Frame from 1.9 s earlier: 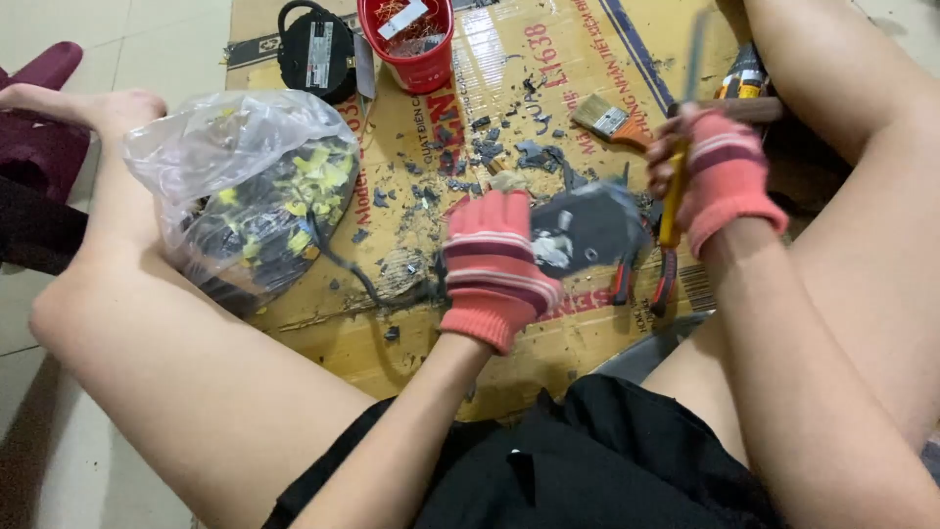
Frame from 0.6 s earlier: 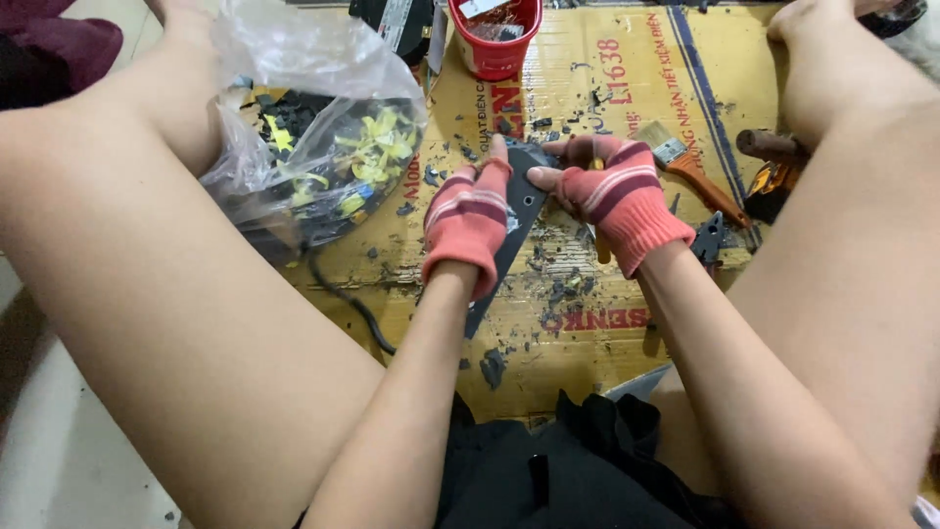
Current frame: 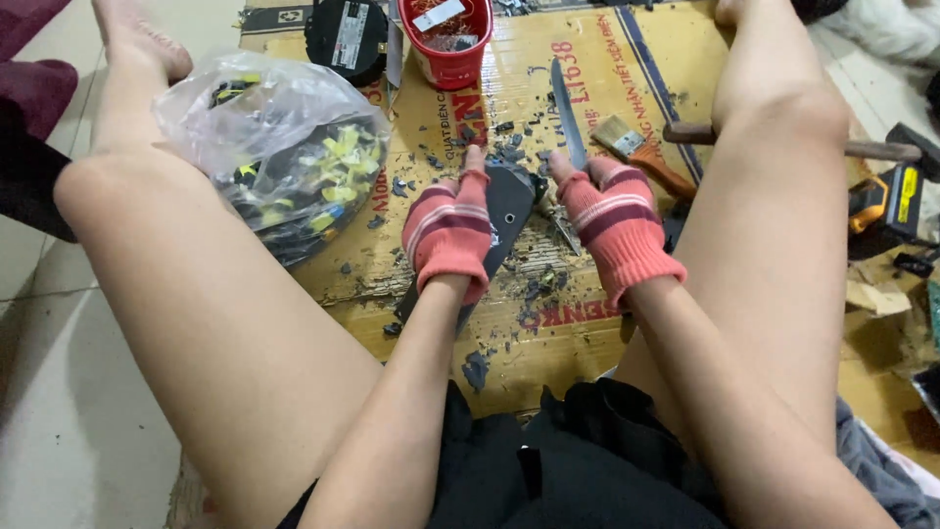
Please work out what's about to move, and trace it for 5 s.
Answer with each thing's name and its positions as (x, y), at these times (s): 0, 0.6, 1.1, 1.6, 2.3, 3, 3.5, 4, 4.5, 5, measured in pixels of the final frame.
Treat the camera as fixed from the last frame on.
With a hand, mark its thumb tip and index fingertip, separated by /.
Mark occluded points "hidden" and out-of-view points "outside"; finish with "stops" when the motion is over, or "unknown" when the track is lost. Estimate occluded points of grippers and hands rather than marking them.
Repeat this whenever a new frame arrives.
dark grey plastic device with cord: (491, 235) (476, 246) (465, 257) (491, 259) (496, 272) (485, 266) (473, 271) (470, 268) (479, 262) (472, 247)
knife with yellow handle: (576, 150) (565, 186) (554, 204) (545, 200) (538, 214) (530, 213) (507, 235) (535, 216) (554, 203) (524, 202)
left hand: (480, 169)/(464, 197) (478, 172)/(457, 195) (482, 190)/(457, 208) (514, 277)/(470, 215) (496, 271)/(452, 222) (505, 279)/(458, 238) (514, 277)/(465, 245) (520, 272)/(458, 233) (514, 268)/(462, 209) (506, 261)/(455, 229)
right hand: (554, 168)/(557, 179) (562, 190)/(551, 204) (571, 195)/(564, 209) (558, 194)/(554, 213) (554, 211)/(548, 233) (541, 214)/(538, 236) (516, 234)/(517, 251) (548, 213)/(549, 232) (558, 200)/(565, 217) (535, 199)/(533, 210)

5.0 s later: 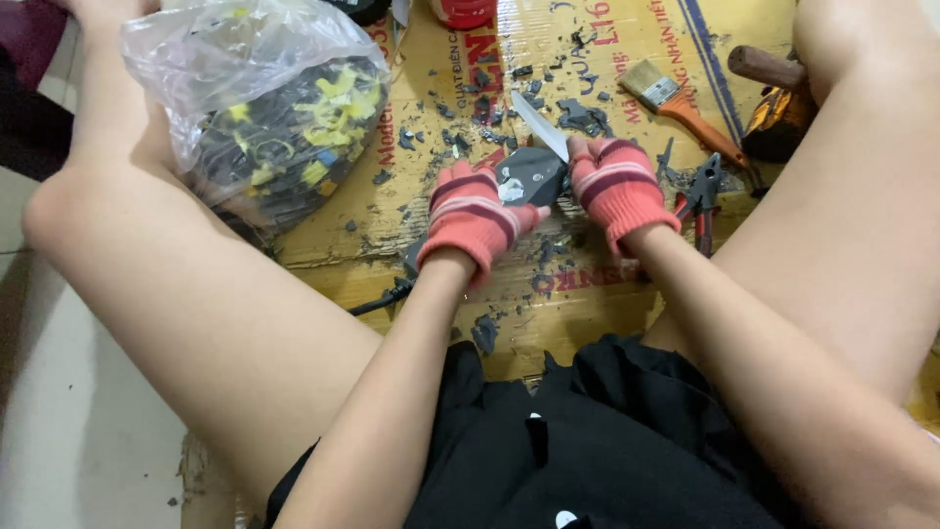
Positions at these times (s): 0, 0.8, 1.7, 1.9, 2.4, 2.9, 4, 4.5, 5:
knife with yellow handle: (561, 148) (554, 155) (554, 152) (554, 148) (565, 151) (555, 146) (595, 130) (546, 152) (557, 145)
right hand: (574, 145)/(570, 158) (567, 149)/(570, 166) (543, 172)/(554, 175) (545, 167)/(550, 168) (575, 174)/(573, 164) (564, 144)/(565, 160) (563, 131)/(584, 147) (556, 150)/(556, 160) (568, 145)/(576, 161)

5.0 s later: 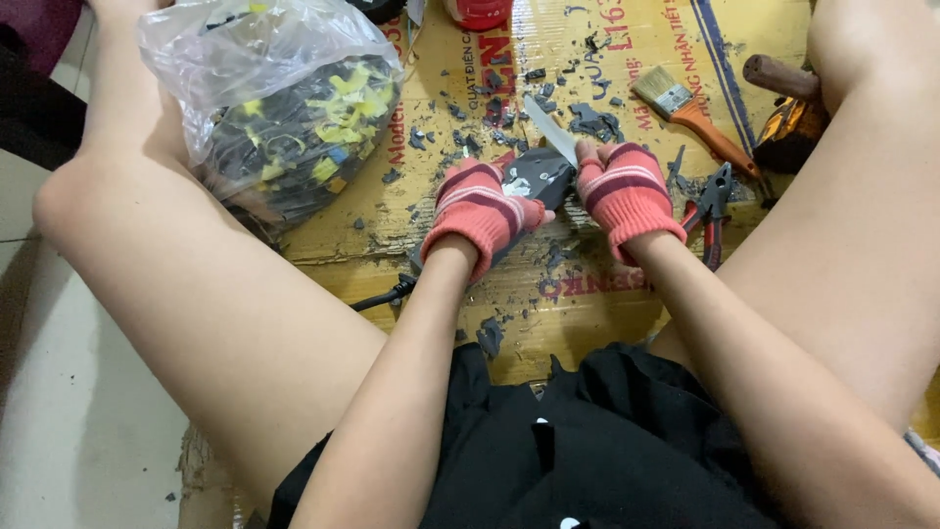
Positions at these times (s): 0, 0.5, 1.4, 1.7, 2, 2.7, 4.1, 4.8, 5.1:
knife with yellow handle: (570, 151) (565, 160) (562, 152) (563, 146) (558, 153) (550, 164) (608, 132) (561, 151) (556, 167)
left hand: (553, 222)/(503, 191) (547, 224)/(498, 194) (552, 215)/(503, 172) (546, 217)/(499, 180) (544, 218)/(494, 185) stops
right hand: (581, 151)/(588, 167) (579, 156)/(580, 178) (574, 158)/(582, 173) (575, 160)/(580, 173) (571, 161)/(574, 178) (562, 159)/(572, 190) (598, 144)/(622, 159) (578, 160)/(578, 174) (572, 170)/(566, 190)

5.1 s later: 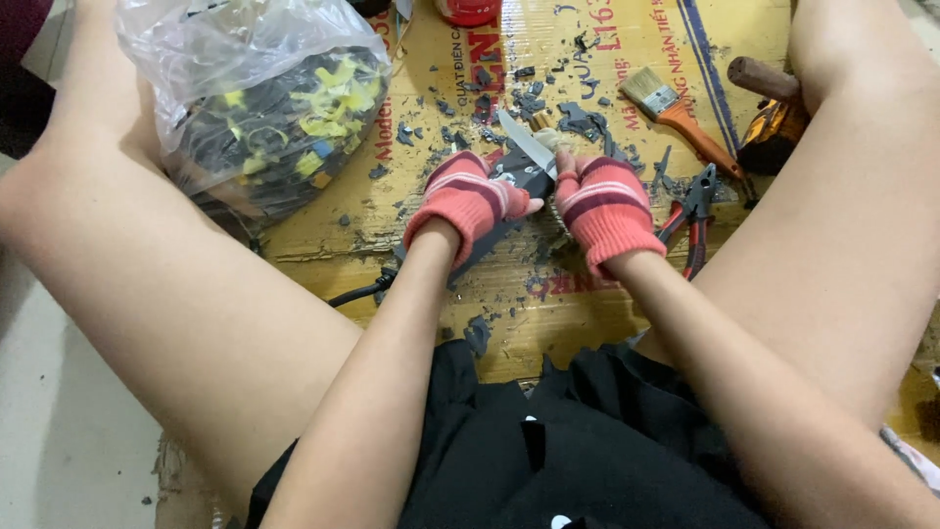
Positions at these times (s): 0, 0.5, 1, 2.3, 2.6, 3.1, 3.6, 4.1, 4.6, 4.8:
dark grey plastic device with cord: (492, 197) (512, 195) (506, 198) (508, 198) (501, 207) (503, 195) (501, 204) stops
knife with yellow handle: (549, 163) (566, 144) (559, 154) (567, 154) (557, 166) (568, 154) stops
right hand: (565, 165)/(560, 186) (579, 146)/(585, 165) (571, 158)/(583, 176) (585, 149)/(588, 177) (574, 174)/(585, 196) (573, 153)/(580, 182) (575, 142)/(584, 173) (570, 144)/(579, 175) (569, 151)/(577, 186) (570, 156)/(577, 189)

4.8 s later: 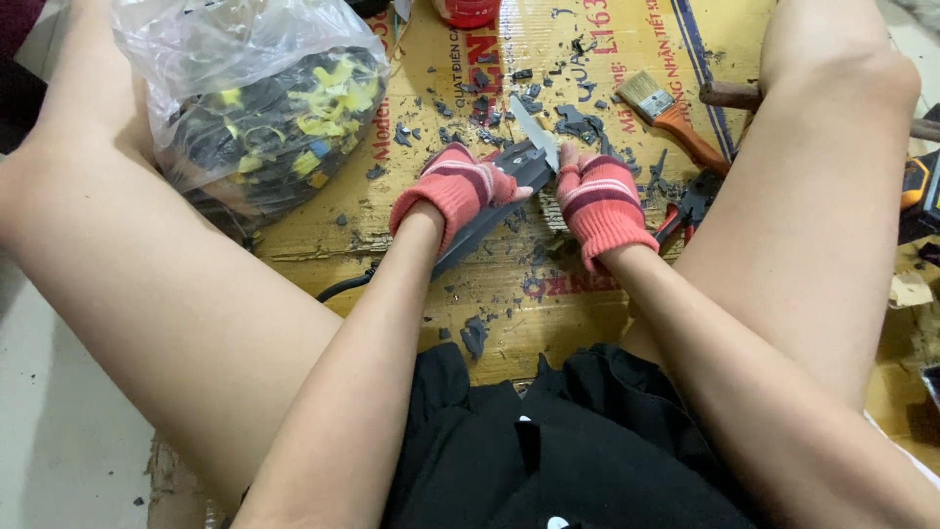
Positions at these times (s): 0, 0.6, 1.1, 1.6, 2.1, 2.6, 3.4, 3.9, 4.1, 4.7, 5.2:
dark grey plastic device with cord: (485, 201) (492, 199) (493, 199) (500, 199) (505, 208) (507, 203) stops
knife with yellow handle: (551, 153) (559, 146) (543, 153) (554, 154) (553, 159) (553, 157) (543, 157) (551, 158) (551, 157) (580, 141) (593, 142)
left hand: (533, 199)/(485, 188) (524, 206)/(494, 193) (524, 218)/(491, 192) (535, 216)/(491, 187) (530, 226)/(490, 195) (523, 224)/(491, 192) (522, 226)/(493, 197) (522, 223)/(492, 196) (521, 221)/(492, 197) (532, 222)/(492, 192) (533, 227)/(493, 194)
right hand: (559, 153)/(566, 186) (571, 137)/(580, 170) (561, 162)/(568, 184) (560, 155)/(569, 187) (565, 161)/(578, 181) (568, 163)/(582, 185) (557, 165)/(571, 186) (560, 192)/(567, 200) (554, 195)/(565, 205) (558, 143)/(580, 160) (559, 150)/(589, 161)

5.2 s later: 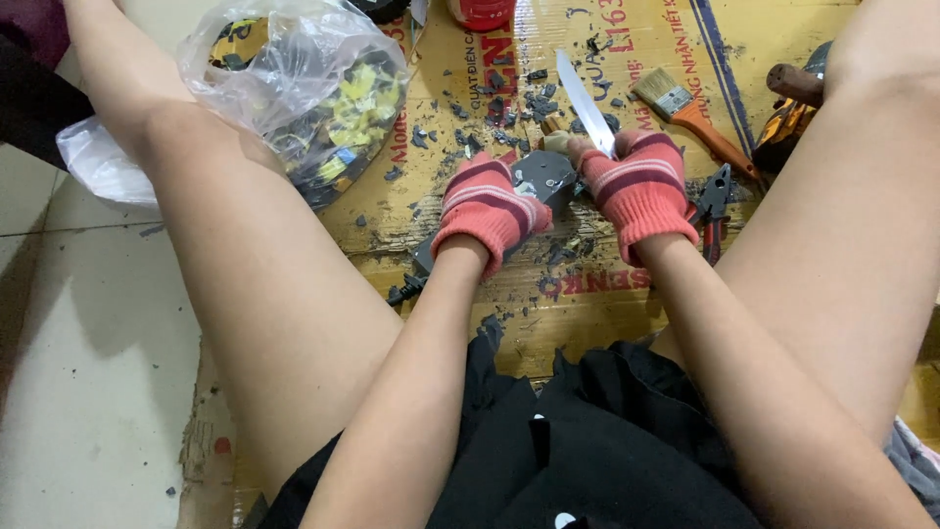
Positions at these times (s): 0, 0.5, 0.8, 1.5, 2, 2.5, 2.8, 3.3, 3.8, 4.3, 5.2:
knife with yellow handle: (602, 138) (585, 146) (565, 148) (560, 151) (569, 148) (553, 157) (556, 163) (561, 165) (562, 172) (577, 150) (559, 152)
left hand: (543, 224)/(502, 193) (535, 205)/(508, 172) (534, 198)/(506, 169) (531, 184)/(507, 192) (537, 206)/(506, 189) (534, 217)/(503, 194) (533, 216)/(503, 190) (527, 219)/(501, 188) (528, 216)/(495, 174) (529, 223)/(497, 173) (533, 217)/(503, 180)
right hand: (567, 147)/(598, 157) (591, 136)/(597, 166) (577, 139)/(584, 165) (570, 148)/(571, 178) (580, 138)/(585, 172) (563, 157)/(567, 174) (565, 156)/(577, 182) (571, 159)/(586, 185) (571, 164)/(575, 197) (554, 159)/(572, 176) (569, 153)/(574, 171)

